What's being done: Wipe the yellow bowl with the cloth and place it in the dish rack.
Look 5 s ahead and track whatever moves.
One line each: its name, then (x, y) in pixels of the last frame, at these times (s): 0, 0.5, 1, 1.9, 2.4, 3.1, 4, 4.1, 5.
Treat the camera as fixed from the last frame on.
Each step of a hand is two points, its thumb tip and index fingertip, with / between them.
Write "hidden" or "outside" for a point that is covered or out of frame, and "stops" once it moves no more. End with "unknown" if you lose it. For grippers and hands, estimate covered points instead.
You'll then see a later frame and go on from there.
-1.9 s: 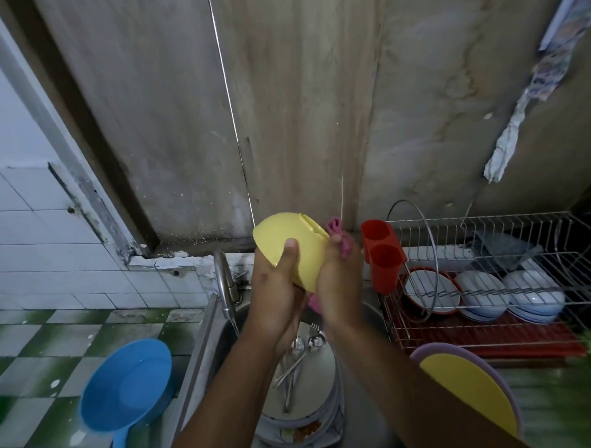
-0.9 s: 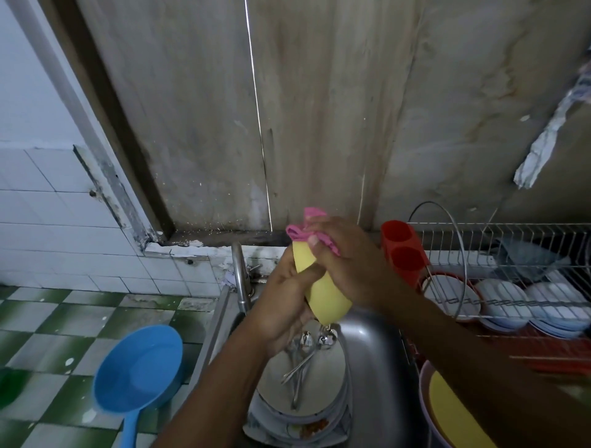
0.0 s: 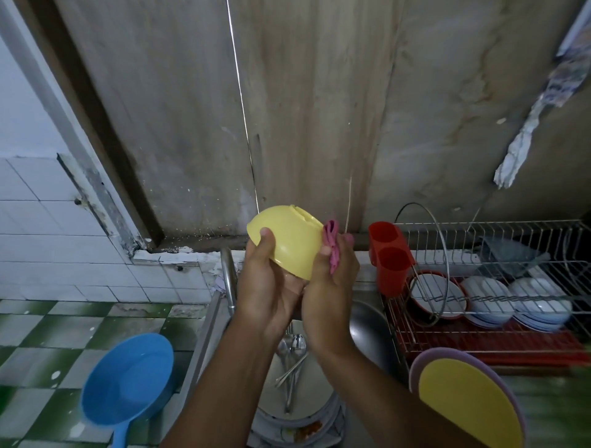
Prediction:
yellow plastic bowl: (290, 239) (329, 293) (294, 248) (368, 259) (569, 191) outside outside outside outside
pink cloth: (332, 242) (279, 245) (313, 211) (318, 199) outside outside outside outside (559, 367)
left hand: (270, 230)/(286, 229) (308, 259)/(327, 250) (271, 233)/(295, 228) (320, 218)/(358, 213) (515, 187)/(568, 185) outside outside outside outside/(577, 379)
right hand: (326, 243)/(331, 223) (276, 245)/(273, 252) (311, 208)/(301, 202) (320, 192)/(318, 203) outside outside outside outside (567, 363)/(527, 351)

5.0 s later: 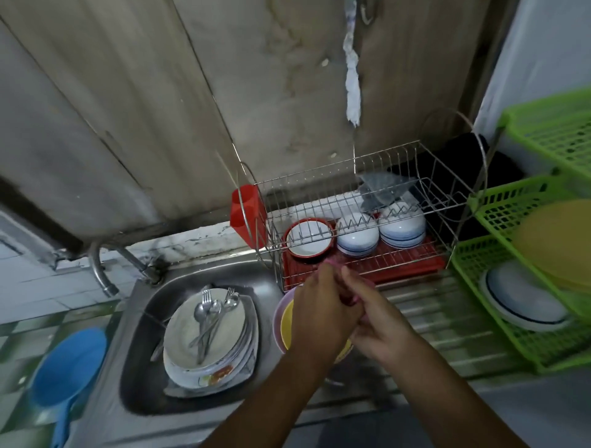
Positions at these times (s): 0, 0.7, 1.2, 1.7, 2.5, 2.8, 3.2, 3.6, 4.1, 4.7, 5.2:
yellow plastic bowl: (292, 327) (292, 327) (309, 325) (320, 319) (177, 283) (174, 290) (172, 288) (151, 259) (157, 251) (147, 244) (150, 240)
pink cloth: (338, 275) (348, 299) (354, 305) (355, 306) (220, 304) (226, 306) (183, 275) (179, 274) (168, 285) (164, 270) (150, 255)
left hand: (361, 295)/(345, 281) (296, 332)/(273, 313) (303, 315)/(298, 308) (327, 340)/(306, 320) (191, 314)/(163, 270) (180, 313)/(167, 276) (153, 268)/(164, 261) (108, 243)/(143, 236) (117, 237)/(145, 227) (127, 231)/(132, 221) (132, 232)/(141, 221)
right hand: (339, 271)/(324, 268) (347, 290)/(345, 287) (353, 296)/(350, 292) (355, 297)/(350, 293) (213, 309)/(218, 298) (221, 309)/(227, 296) (185, 286)/(175, 269) (186, 290)/(173, 274) (169, 294)/(152, 283) (154, 274)/(140, 277) (143, 263)/(134, 256)

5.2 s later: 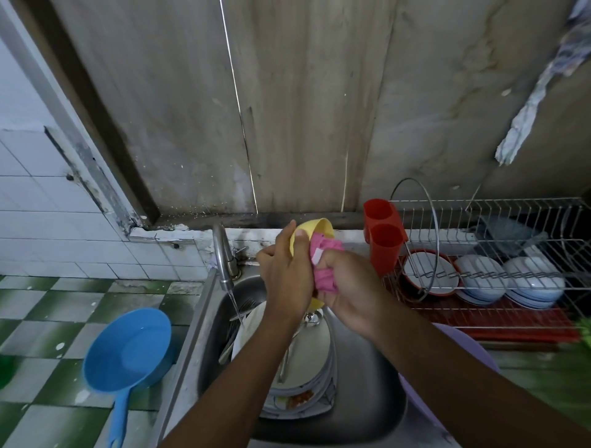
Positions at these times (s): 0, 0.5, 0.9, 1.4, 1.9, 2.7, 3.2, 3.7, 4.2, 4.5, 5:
yellow plastic bowl: (312, 242) (315, 262) (320, 269) (325, 261) (330, 265) (327, 257) (323, 247) (302, 235) (280, 222) (299, 219) (330, 264)
pink cloth: (324, 262) (349, 261) (347, 268) (358, 260) (366, 281) (360, 275) (362, 274) (352, 233) (321, 221) (343, 221) (319, 206)
left hand: (299, 229)/(297, 217) (302, 225)/(318, 239) (325, 226)/(308, 238) (300, 222)/(329, 252) (349, 253)/(314, 231) (354, 253)/(314, 220) (291, 251)/(315, 264) (292, 225)/(289, 225) (280, 219)/(280, 222) (299, 214)/(290, 217) (330, 250)/(320, 229)
right hand: (316, 270)/(303, 258) (319, 256)/(316, 242) (322, 235)/(309, 243) (326, 257)/(320, 241) (331, 227)/(319, 242) (333, 214)/(314, 240) (354, 224)/(334, 226) (349, 217)/(341, 224) (311, 220)/(319, 198) (337, 216)/(340, 204) (319, 204)/(313, 207)

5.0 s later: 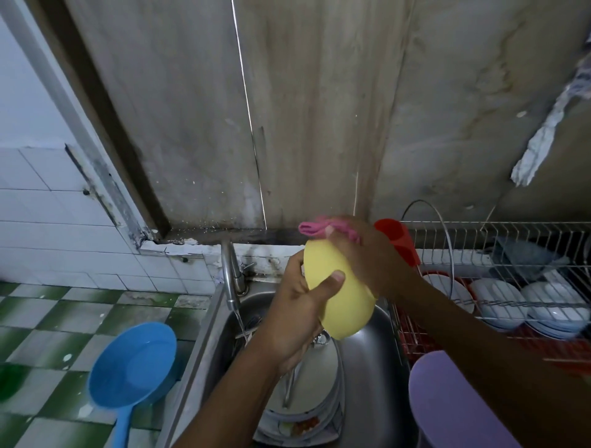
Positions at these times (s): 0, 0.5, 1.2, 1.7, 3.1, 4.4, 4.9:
yellow plastic bowl: (339, 290) (324, 278) (308, 250) (298, 234) (511, 238) outside outside
pink cloth: (328, 229) (316, 227) (337, 220) (344, 232) outside outside outside
left hand: (339, 276)/(329, 253) (322, 255)/(326, 241) (290, 232)/(300, 221) (281, 224)/(300, 225) (467, 215)/(500, 207) outside outside
right hand: (328, 227)/(322, 229) (313, 233)/(306, 225) (335, 223)/(327, 209) (335, 243)/(344, 216) outside outside outside

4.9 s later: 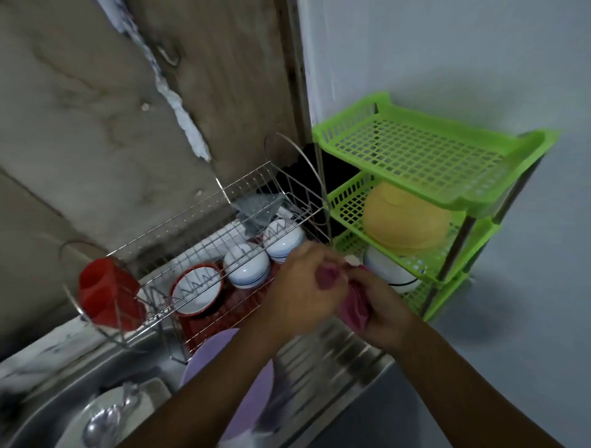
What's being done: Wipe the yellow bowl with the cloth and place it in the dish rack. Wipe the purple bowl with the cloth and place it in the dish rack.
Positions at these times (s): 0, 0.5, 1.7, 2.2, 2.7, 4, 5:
purple plastic bowl: (231, 383) (231, 383) (171, 443) outside outside outside outside
pink cloth: (347, 296) (228, 325) (205, 375) (151, 413) (125, 407) (15, 430) outside
left hand: (349, 277)/(346, 262) (259, 334)/(257, 336) outside outside outside outside outside
right hand: (335, 276)/(321, 266) (237, 318)/(231, 334) (202, 385)/(194, 369) (145, 422)/(140, 406) (112, 416)/(121, 393) (59, 429)/(7, 434) outside

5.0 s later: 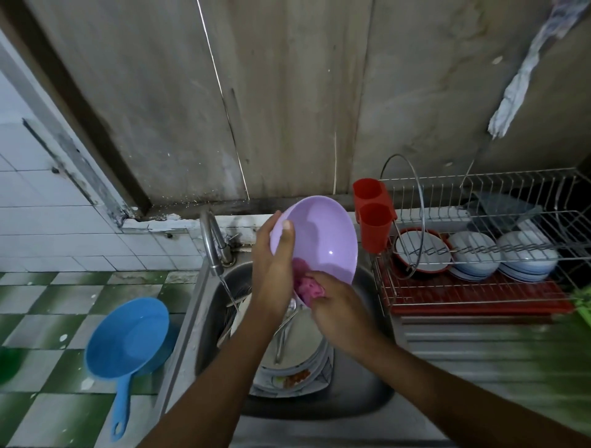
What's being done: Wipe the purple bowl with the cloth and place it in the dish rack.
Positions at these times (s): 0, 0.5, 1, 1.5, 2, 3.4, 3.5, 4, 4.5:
purple plastic bowl: (317, 248) (311, 226) (302, 236) (310, 249) (312, 257) (308, 251) (299, 244) (296, 235) (323, 246)
pink cloth: (307, 284) (313, 279) (335, 249) (327, 279) (345, 264) (336, 236) (333, 264) (320, 255) (366, 243)
left hand: (286, 220)/(285, 211) (300, 204)/(278, 195) (318, 244)/(292, 213) (313, 216)/(321, 230) (319, 258)/(311, 235) (308, 216)/(308, 221) (304, 216)/(294, 212) (274, 197)/(319, 226) (341, 264)/(300, 200)
right hand: (308, 290)/(292, 284) (303, 259)/(292, 270) (327, 209)/(298, 218) (296, 237)/(291, 237) (309, 232)/(301, 234) (303, 201)/(293, 217) (298, 213)/(288, 227) (284, 262)/(290, 257) (336, 183)/(313, 202)

